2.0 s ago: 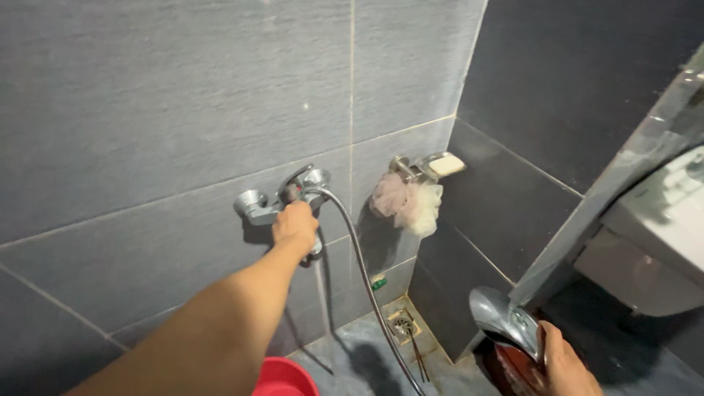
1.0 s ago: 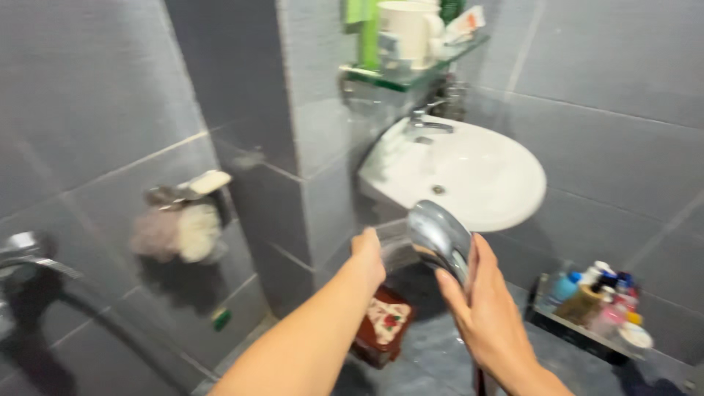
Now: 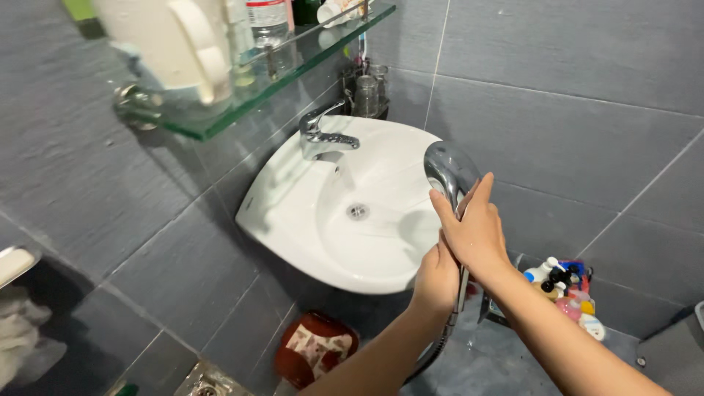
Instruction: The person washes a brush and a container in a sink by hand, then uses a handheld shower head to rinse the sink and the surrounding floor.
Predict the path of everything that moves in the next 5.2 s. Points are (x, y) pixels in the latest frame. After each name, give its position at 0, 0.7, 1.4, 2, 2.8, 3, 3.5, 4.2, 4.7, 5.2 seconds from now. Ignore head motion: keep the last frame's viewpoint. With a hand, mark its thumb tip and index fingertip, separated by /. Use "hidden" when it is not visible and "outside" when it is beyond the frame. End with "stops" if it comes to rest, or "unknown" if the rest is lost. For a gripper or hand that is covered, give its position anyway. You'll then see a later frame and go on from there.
chrome handheld shower head: (455, 192) (412, 102) (406, 87) (395, 118) (375, 180) (400, 204) (461, 231) (489, 169) (489, 93) (479, 96)
left hand: (444, 229)/(475, 252) (432, 123)/(421, 146) (422, 108)/(418, 134) (396, 132)/(408, 158) (279, 214)/(297, 205) (306, 209)/(322, 201) (363, 242)/(373, 239) (387, 188)/(392, 187) (439, 174)/(422, 174) (478, 160)/(464, 159)
right hand: (435, 196)/(494, 179) (406, 105)/(398, 113) (332, 92)/(326, 93) (384, 101)/(370, 128) (381, 200)/(369, 190) (420, 231)/(395, 208) (486, 256)/(456, 223) (495, 188)/(496, 179) (483, 96)/(487, 108) (471, 91)/(475, 110)

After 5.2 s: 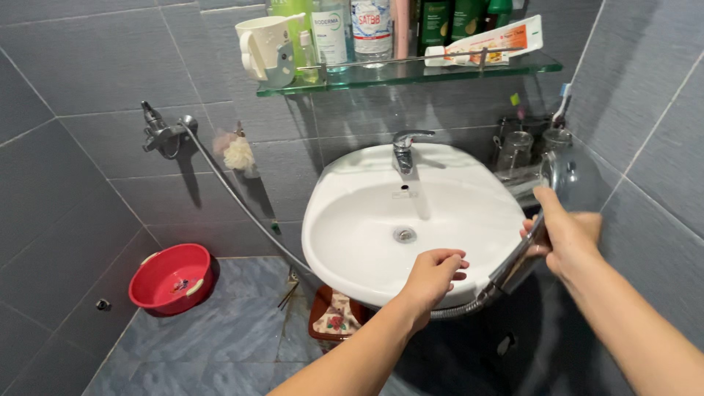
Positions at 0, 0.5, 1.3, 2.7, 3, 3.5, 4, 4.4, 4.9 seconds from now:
chrome handheld shower head: (552, 204) (554, 293) (428, 283) (508, 240) (499, 194) (418, 221) (383, 285) (452, 255) (511, 172)
left hand: (458, 259)/(464, 254) (455, 284)/(462, 280) (364, 275)/(370, 275) (388, 243)/(400, 248) (384, 237)/(396, 242) (377, 216)/(386, 218) (353, 246)/(359, 249) (410, 259)/(420, 266) (485, 196)/(487, 223)
right hand: (537, 189)/(538, 218) (541, 270)/(536, 298) (404, 279)/(413, 310) (487, 233)/(494, 266) (474, 191)/(481, 223) (396, 245)/(430, 241) (372, 320)/(403, 301) (427, 270)/(443, 293) (489, 165)/(493, 190)

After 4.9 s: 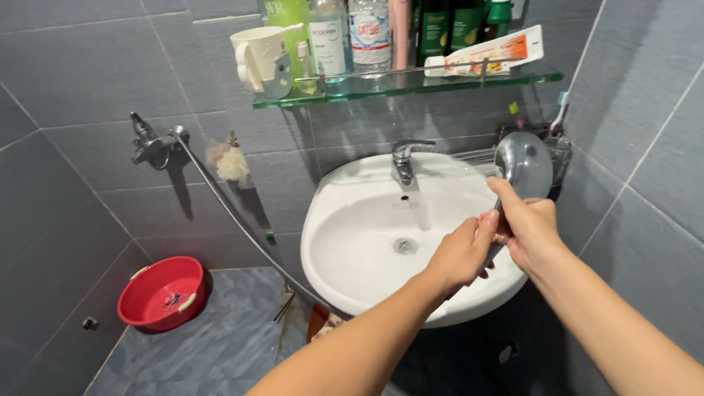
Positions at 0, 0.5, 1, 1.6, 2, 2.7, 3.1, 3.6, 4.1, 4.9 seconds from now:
chrome handheld shower head: (517, 187) (591, 248) (513, 289) (420, 269) (355, 260) (327, 305) (410, 290) (369, 234) (403, 169) (361, 216)
left hand: (493, 213)/(494, 239) (555, 270)/(535, 311) (507, 342)/(471, 358) (417, 321)/(396, 348) (360, 305)/(348, 330) (338, 340)/(342, 362) (400, 348)/(381, 365) (354, 287)/(342, 290) (385, 225)/(361, 238) (340, 263)/(332, 277)
right hand: (495, 180)/(499, 205) (560, 235)/(554, 261) (555, 266)/(522, 249) (431, 221)/(413, 222) (384, 235)/(372, 235) (398, 279)/(396, 281) (428, 315)/(418, 294) (373, 306)/(369, 300) (415, 169)/(423, 154) (413, 148)/(419, 144)

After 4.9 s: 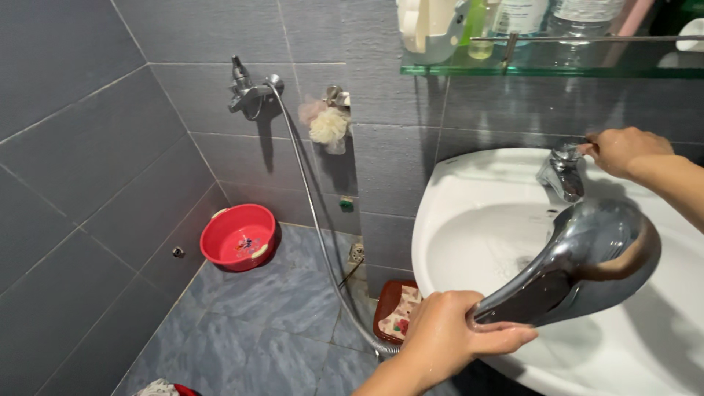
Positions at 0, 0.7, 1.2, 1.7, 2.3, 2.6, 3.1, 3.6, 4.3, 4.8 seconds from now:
chrome handheld shower head: (567, 270) (525, 214) outside outside (533, 257) (409, 309) outside outside (263, 255) (255, 147)
chrome sink faucet lever: (579, 146) (597, 152) (581, 147) (581, 147) (581, 147) (581, 147) (581, 147) hidden hidden hidden
left hand: (527, 337)/(494, 338) (509, 290)/(467, 316) outside outside (538, 386)/(514, 371) (387, 338)/(391, 336) outside outside (276, 270)/(286, 269) (252, 156)/(263, 149)
right hand: (583, 147)/(589, 142) (609, 185)/(613, 175) outside/(674, 205) (680, 336)/(633, 327) (488, 309)/(535, 301) (411, 373)/(442, 312) outside outside (279, 274)/(275, 246) (253, 168)/(268, 155)

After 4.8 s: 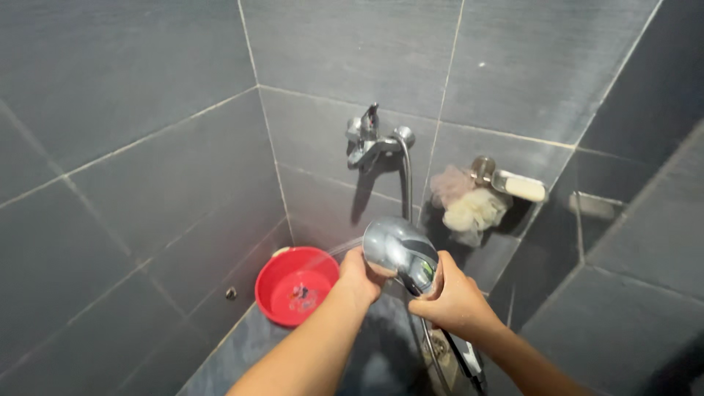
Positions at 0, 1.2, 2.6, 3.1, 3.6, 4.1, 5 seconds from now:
chrome handheld shower head: (407, 259) (354, 69) (358, 112) (367, 120) (353, 106) (353, 106) hidden
chrome shower mixer lever: (371, 118) (358, 127) (357, 127) (357, 127) (357, 127) (357, 127) hidden
left hand: (369, 243)/(385, 236) (369, 134)/(377, 130) (357, 124)/(359, 133) (350, 124)/(353, 142) (345, 217)/(349, 227) (507, 381)/(503, 382) outside
right hand: (412, 302)/(436, 284) (381, 123)/(403, 119) (389, 129)/(393, 131) (419, 160)/(415, 145) (426, 205)/(429, 200) (528, 365)/(532, 346) outside

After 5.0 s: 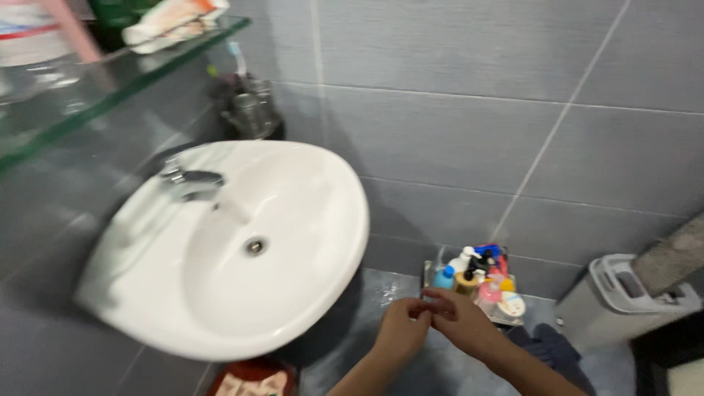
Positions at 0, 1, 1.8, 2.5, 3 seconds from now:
metal rack of toiletry bottles: (475, 290) (475, 290) (468, 281) (436, 273) (438, 275)
left hand: (427, 312)/(426, 305) (408, 280)/(410, 289) (418, 267)/(423, 270) (397, 255)/(401, 260) (393, 251)/(395, 257)
right hand: (426, 317)/(421, 292) (548, 290)/(544, 292) (519, 285)/(514, 288) (491, 276)/(483, 278) (492, 279)/(486, 282)

